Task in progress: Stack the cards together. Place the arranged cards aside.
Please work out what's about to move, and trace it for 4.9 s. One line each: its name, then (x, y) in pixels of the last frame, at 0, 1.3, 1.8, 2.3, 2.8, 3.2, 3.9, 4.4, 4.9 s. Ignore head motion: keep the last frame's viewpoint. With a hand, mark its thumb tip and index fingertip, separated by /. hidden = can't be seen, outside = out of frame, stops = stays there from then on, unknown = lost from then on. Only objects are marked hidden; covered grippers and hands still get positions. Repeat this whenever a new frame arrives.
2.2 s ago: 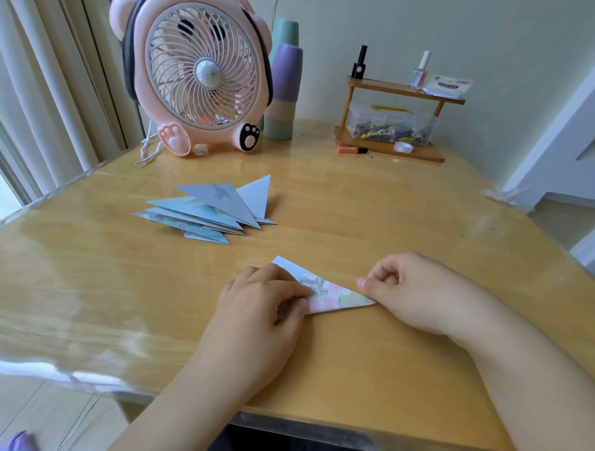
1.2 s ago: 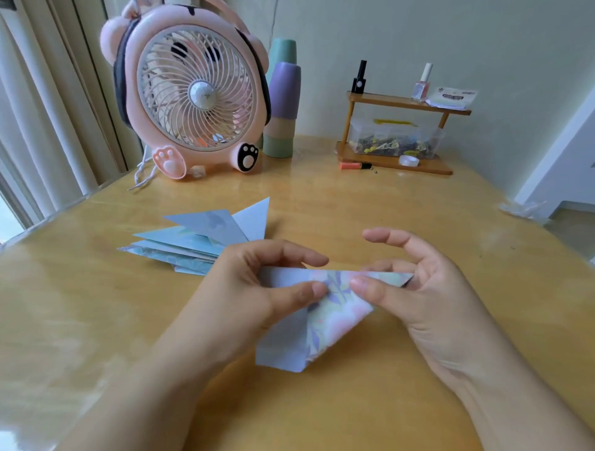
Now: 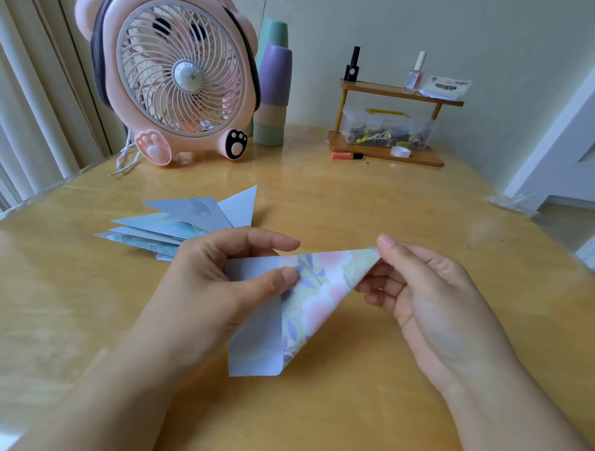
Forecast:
floral origami paper: (295, 302) (279, 350) (276, 356) (296, 352) (297, 354) (291, 350) (300, 352) (291, 350) (264, 361)
left hand: (301, 278)/(305, 250) (304, 330)/(307, 282) (289, 313)/(292, 274) (273, 365)/(293, 364) (275, 361)/(292, 360) (280, 364)/(293, 362) (272, 363)/(293, 353) (276, 385)/(272, 380) (227, 382)/(225, 411)
right hand: (372, 239)/(354, 265) (323, 315)/(327, 329) (306, 329)/(325, 349) (308, 328)/(322, 330) (313, 329)/(326, 337) (299, 375)/(302, 399) (363, 354)/(368, 368) (319, 364)/(325, 386) (321, 364)/(326, 384)

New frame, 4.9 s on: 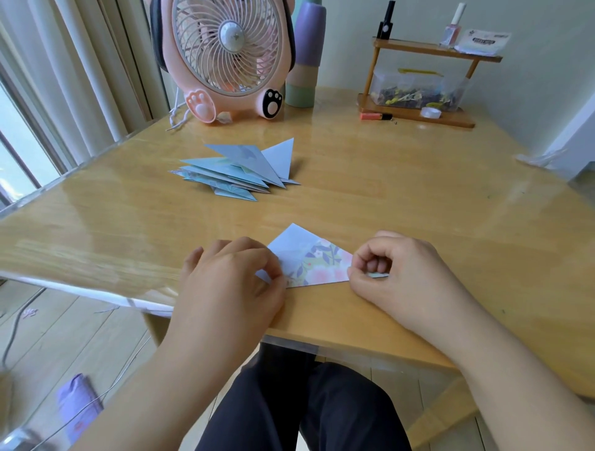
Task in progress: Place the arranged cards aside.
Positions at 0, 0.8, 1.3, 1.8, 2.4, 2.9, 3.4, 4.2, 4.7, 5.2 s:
floral origami paper: (307, 262) (312, 262) (308, 234) (332, 212) (326, 212) (321, 215) (316, 211) (320, 212) (324, 222) (312, 211)
left hand: (278, 278)/(280, 289) (280, 273)/(286, 283) (289, 256)/(293, 207) (347, 197)/(342, 173) (335, 190)/(337, 175) (329, 190)/(333, 178) (322, 184)/(319, 175) (324, 189)/(323, 182) (331, 201)/(335, 191) (310, 186)/(307, 179)
right hand: (350, 270)/(355, 280) (386, 270)/(390, 279) (349, 235)/(355, 213) (355, 192)/(369, 167) (362, 188)/(359, 198) (363, 170)/(363, 196) (318, 225)/(321, 242) (343, 200)/(336, 215) (385, 172)/(397, 193) (372, 175)/(360, 193)

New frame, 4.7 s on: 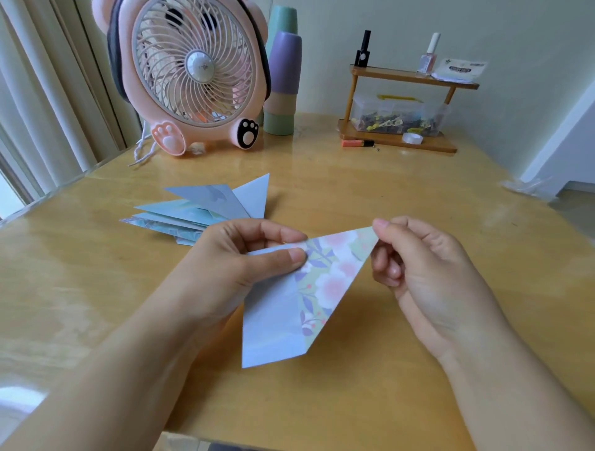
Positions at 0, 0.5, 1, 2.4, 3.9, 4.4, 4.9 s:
floral origami paper: (299, 288) (287, 268) (314, 320) (311, 338) (325, 219) (324, 228) (332, 236)
left hand: (306, 265)/(310, 251) (284, 238)/(280, 232) (274, 313)/(273, 266) (289, 322)/(253, 351) (311, 239)/(317, 239) (306, 245)/(311, 250) (320, 257)/(313, 262)
right hand: (369, 222)/(385, 254) (355, 227)/(342, 243) (330, 283)/(335, 301) (337, 354)/(370, 386) (346, 235)/(345, 217) (350, 248)/(335, 234) (348, 237)/(355, 236)

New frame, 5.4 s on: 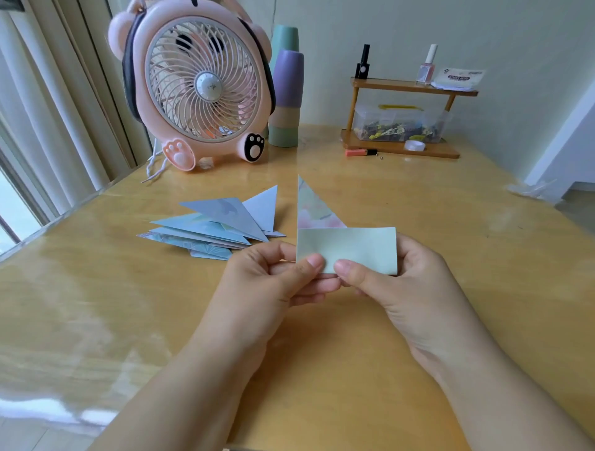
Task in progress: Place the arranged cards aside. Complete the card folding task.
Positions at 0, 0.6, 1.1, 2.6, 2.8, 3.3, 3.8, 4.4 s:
floral origami paper: (335, 242) (305, 333) (304, 346) (300, 358) (301, 356) (308, 349) (330, 329) (339, 261)
left hand: (324, 259)/(323, 267) (295, 354)/(267, 326) (303, 378)/(289, 383) (287, 407)/(292, 383) (289, 407)/(291, 377) (317, 365)/(303, 297) (281, 353)/(307, 361) (348, 290)/(351, 261)
right hand: (331, 264)/(342, 240) (314, 358)/(313, 293) (299, 364)/(312, 364) (319, 356)/(328, 372) (328, 350)/(338, 367) (338, 333)/(350, 331) (371, 374)/(356, 380) (369, 314)/(346, 318)

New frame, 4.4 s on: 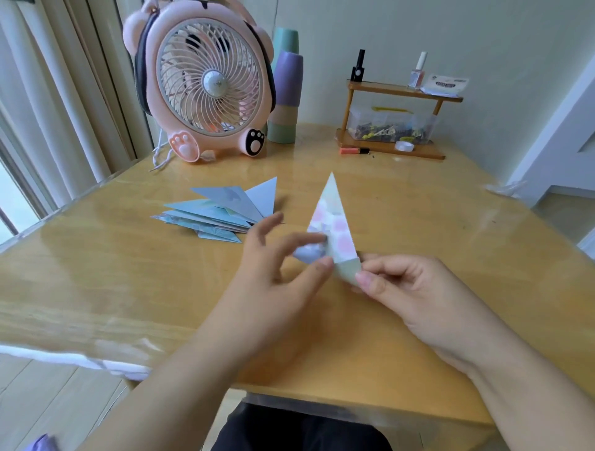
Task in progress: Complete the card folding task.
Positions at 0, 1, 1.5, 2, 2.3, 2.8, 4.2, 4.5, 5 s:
floral origami paper: (332, 237) (331, 196) (321, 228) (321, 227) (320, 226) (316, 224) (321, 225) (324, 227) (320, 224)
left hand: (339, 260)/(342, 237) (336, 218)/(285, 211) (348, 235)/(350, 215) (346, 238)/(350, 217) (348, 238)/(350, 218) (344, 234)/(348, 214) (347, 231)/(354, 208) (348, 236)/(355, 211) (347, 237)/(350, 218)
right hand: (355, 279)/(336, 285) (350, 226)/(356, 227) (350, 224)/(369, 194) (363, 212)/(352, 221) (365, 211)/(355, 223) (353, 213)/(347, 227) (359, 215)/(357, 229) (369, 211)/(379, 236) (354, 226)/(361, 241)

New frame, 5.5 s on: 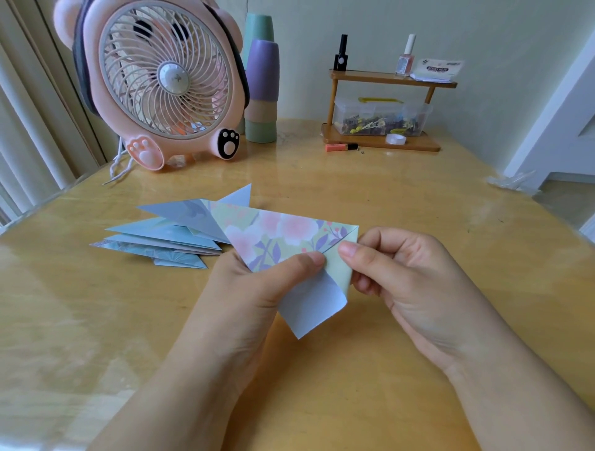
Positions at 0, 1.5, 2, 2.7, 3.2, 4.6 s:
floral origami paper: (293, 251) (293, 343) (294, 334) (279, 350) (278, 347) (293, 341)
left hand: (321, 261)/(326, 239) (304, 361)/(285, 350) (305, 367)/(287, 357) (252, 389)/(253, 404) (257, 382)/(249, 404) (276, 328)/(263, 339)
right hand: (338, 248)/(351, 275) (311, 373)/(330, 389) (315, 372)/(327, 390) (316, 371)/(326, 391) (317, 384)/(327, 408) (324, 359)/(346, 367)

